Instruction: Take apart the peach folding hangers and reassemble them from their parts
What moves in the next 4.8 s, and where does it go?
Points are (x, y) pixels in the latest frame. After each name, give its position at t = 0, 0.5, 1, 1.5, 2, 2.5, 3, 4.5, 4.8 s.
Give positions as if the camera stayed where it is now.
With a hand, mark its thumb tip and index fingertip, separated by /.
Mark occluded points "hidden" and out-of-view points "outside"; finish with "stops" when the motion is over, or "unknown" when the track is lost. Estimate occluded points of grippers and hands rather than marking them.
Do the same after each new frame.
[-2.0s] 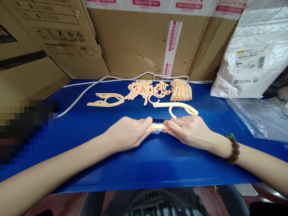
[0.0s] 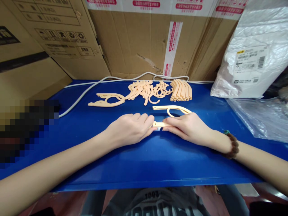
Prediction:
peach folding hanger: (178, 115) (178, 114) (178, 114) (177, 114) (177, 113) (169, 110) (165, 114) (171, 122) (172, 122)
left hand: (155, 126)/(145, 126) (153, 126)/(146, 126) (156, 130)/(146, 128) (156, 132)/(146, 127) (157, 131)/(147, 128) (151, 121)/(143, 122) (150, 122)/(143, 124) (142, 119)/(152, 125) (151, 127)/(153, 125)
right hand: (164, 128)/(164, 125) (163, 128)/(165, 124) (164, 128)/(165, 124) (164, 129)/(164, 125) (164, 128)/(164, 126) (169, 123)/(166, 112) (172, 113)/(170, 113) (178, 107)/(179, 107) (177, 107)/(177, 107)

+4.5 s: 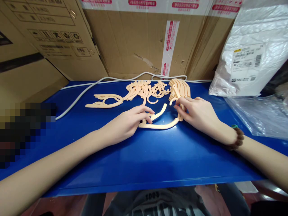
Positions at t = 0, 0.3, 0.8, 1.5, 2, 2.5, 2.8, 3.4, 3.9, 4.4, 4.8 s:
peach folding hanger: (170, 122) (171, 122) (169, 122) (160, 131) (149, 129) (146, 121) (145, 120) (145, 120) (145, 120) (145, 120) (147, 122)
peach hanger end piece: hidden hidden hidden hidden hidden hidden hidden hidden (146, 92) (165, 115) (179, 101)
left hand: (141, 119)/(151, 125) (150, 128)/(152, 125) (149, 125)/(155, 121) (154, 123)/(152, 118) (149, 123)/(152, 118) (147, 115)/(150, 116) (145, 112)/(148, 112) (137, 96)/(133, 95) (145, 92)/(143, 100) (162, 120)/(158, 129) (162, 133)/(156, 125)
right hand: (176, 106)/(177, 107) (176, 107)/(176, 107) (172, 113)/(171, 112) (169, 127)/(163, 128) (167, 129)/(158, 127) (172, 119)/(170, 122) (170, 123)/(166, 126) (173, 118)/(166, 119) (170, 118)/(162, 108) (172, 112)/(161, 109) (179, 103)/(175, 96)

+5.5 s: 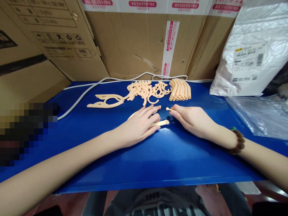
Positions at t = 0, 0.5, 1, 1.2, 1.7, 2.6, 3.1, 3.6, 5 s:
peach folding hanger: (148, 120) (149, 118) (150, 117) (150, 117) (151, 117) (152, 119) (152, 120) (152, 120) (157, 126)
peach hanger end piece: (171, 110) (173, 115) (174, 115) (174, 116) (172, 118) (174, 120) (175, 124) (175, 125) (164, 127)
left hand: (160, 127)/(157, 124) (160, 123)/(156, 123) (160, 123)/(158, 120) (160, 124)/(159, 121) (160, 125)/(160, 122) (160, 126)/(158, 126) (161, 128)/(157, 129) (161, 128)/(157, 131) (157, 118)/(161, 112)
right hand: (170, 113)/(173, 116) (170, 115)/(175, 123) (167, 119)/(169, 121) (167, 119)/(168, 122) (170, 121)/(168, 116) (169, 122)/(179, 122) (168, 126)/(180, 124) (168, 127)/(181, 125) (166, 142)/(168, 127)

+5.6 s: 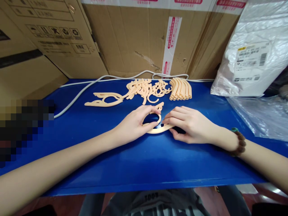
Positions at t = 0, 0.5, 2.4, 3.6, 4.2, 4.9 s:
peach folding hanger: (155, 122) (157, 125) hidden (107, 97) stops
left hand: (158, 122)/(160, 115) (146, 116)/(159, 114) unknown
right hand: (171, 128)/(166, 127) (173, 121)/(169, 118) (165, 129)/(164, 110) (164, 128)/(162, 113) stops

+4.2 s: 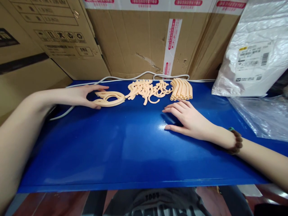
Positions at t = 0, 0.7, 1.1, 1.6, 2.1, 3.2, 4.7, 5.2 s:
peach hanger hook: (153, 100) (153, 100) (153, 100) (153, 100) (157, 103) (155, 113) (154, 106) (154, 107)
curved peach hanger arm: hidden hidden hidden hidden hidden hidden (139, 140) (144, 125)
left hand: (103, 106)/(107, 88) (102, 106)/(105, 88) (102, 105)/(105, 85) (135, 107)/(137, 89) (164, 132)/(162, 112) (158, 136)/(159, 127) (153, 126)/(149, 126) (149, 124)/(151, 118)
right hand: (165, 128)/(163, 113) (164, 128)/(162, 114) (165, 128)/(163, 114) (165, 129)/(162, 115) (168, 120)/(167, 110) (191, 92)/(192, 89) (174, 124)/(188, 124) (164, 100)/(161, 101)

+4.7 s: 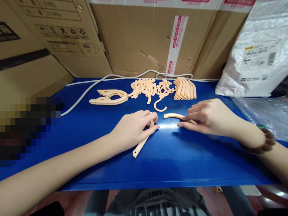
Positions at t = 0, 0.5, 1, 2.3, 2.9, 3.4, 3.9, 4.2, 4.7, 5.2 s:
peach hanger hook: (158, 106) (159, 106) (170, 93) (169, 98) (169, 98) (170, 99) (170, 99) (169, 100) (169, 100) (159, 109)
curved peach hanger arm: (144, 140) (149, 124) (148, 123) (143, 109) (143, 110) (144, 110) (144, 110) (144, 110) (142, 110) (145, 109)
curved peach hanger arm: (181, 117) (183, 122) stops
left hand: (158, 125)/(153, 126) (153, 123)/(156, 117) (156, 122)/(152, 121) (154, 113)/(156, 112) (155, 114)/(160, 110) (155, 114)/(160, 110) (154, 114)/(160, 108) (154, 115)/(162, 107) (154, 115)/(160, 105) (155, 114)/(163, 104)
right hand: (180, 123)/(193, 124) (168, 99)/(165, 100) (172, 99)/(174, 100) (166, 102)/(169, 98) (166, 102)/(167, 99) (166, 102)/(169, 99) (167, 103)/(168, 99) (166, 104)/(168, 100) (165, 107)/(168, 101) (160, 115)/(164, 106)

